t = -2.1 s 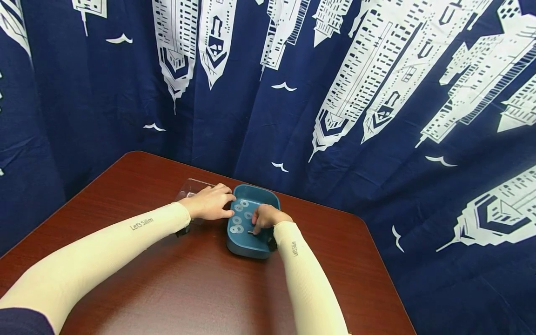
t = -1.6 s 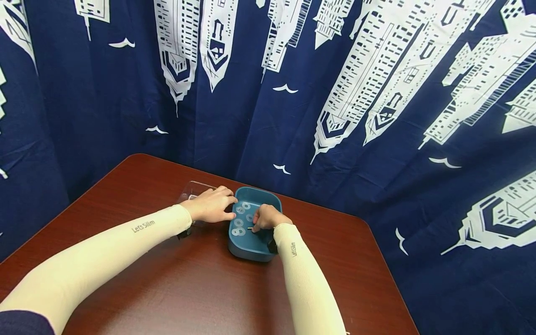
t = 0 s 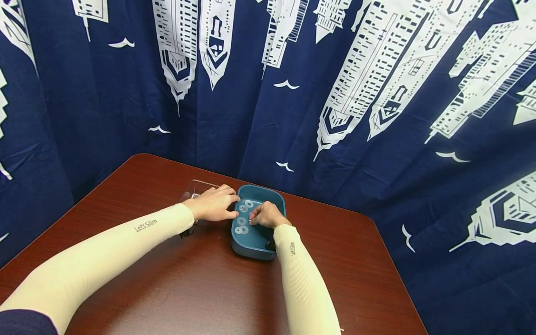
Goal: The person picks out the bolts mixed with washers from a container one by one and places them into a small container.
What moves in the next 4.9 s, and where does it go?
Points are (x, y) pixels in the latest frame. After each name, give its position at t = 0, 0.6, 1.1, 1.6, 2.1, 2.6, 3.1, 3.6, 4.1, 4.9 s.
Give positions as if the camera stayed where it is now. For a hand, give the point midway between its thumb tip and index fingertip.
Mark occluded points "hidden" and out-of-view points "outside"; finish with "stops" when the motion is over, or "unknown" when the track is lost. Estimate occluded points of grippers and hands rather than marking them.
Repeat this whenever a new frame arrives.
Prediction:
small metal bolt: (251, 221) (251, 220) (253, 219) (254, 216) (254, 211) (250, 204) (246, 201) (240, 199) (233, 198) (221, 197)
left hand: (244, 208) (245, 208) (245, 208) (245, 207) (245, 208) (243, 204) (233, 197) (223, 193) (211, 191) (198, 190)
right hand: (256, 223) (257, 222) (258, 220) (259, 216) (258, 209) (254, 202) (250, 199) (241, 195) (235, 195) (223, 194)

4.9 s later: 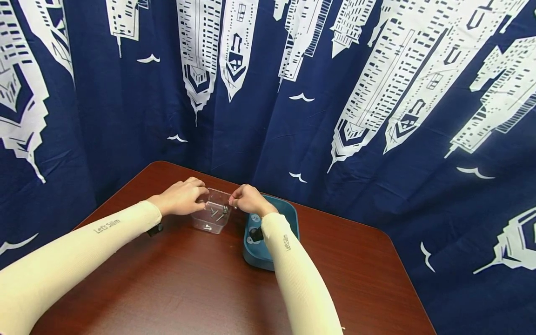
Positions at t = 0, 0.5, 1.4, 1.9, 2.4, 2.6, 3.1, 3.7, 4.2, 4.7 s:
small metal bolt: (234, 207) (227, 207) (227, 206) (210, 222) stops
left hand: (212, 199) (209, 199) (207, 200) (207, 201) (207, 201) (206, 201) (207, 201) (216, 202) (227, 203) (235, 205)
right hand: (237, 203) (231, 203) (231, 204) (233, 204) (238, 202) (241, 202) (247, 203) (257, 206) (265, 209) (271, 213)

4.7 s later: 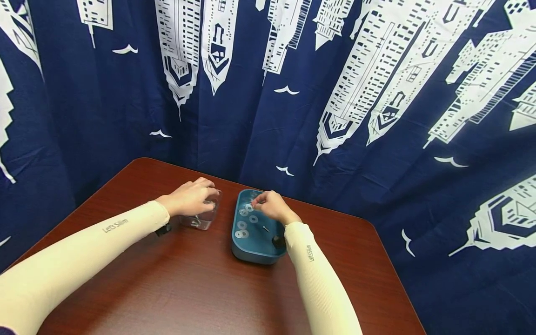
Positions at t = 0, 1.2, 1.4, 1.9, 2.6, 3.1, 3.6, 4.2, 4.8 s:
left hand: (222, 200) (247, 208) stops
right hand: (258, 206) (267, 214) (266, 217) (265, 221) (271, 222) (273, 222) (273, 221) (270, 219) (268, 219)

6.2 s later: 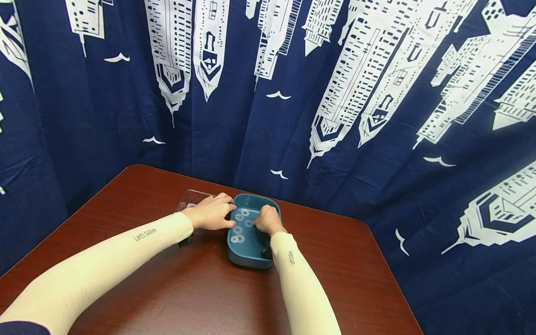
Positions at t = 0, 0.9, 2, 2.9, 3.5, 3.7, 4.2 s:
small metal bolt: (255, 225) (250, 215) (239, 204) (224, 204) (215, 204) (211, 204) hidden
left hand: (241, 216) (231, 210) (210, 201) (194, 200) (188, 200) (187, 201) unknown
right hand: (262, 223) (258, 215) (246, 205) (229, 202) (220, 201) (217, 201) unknown

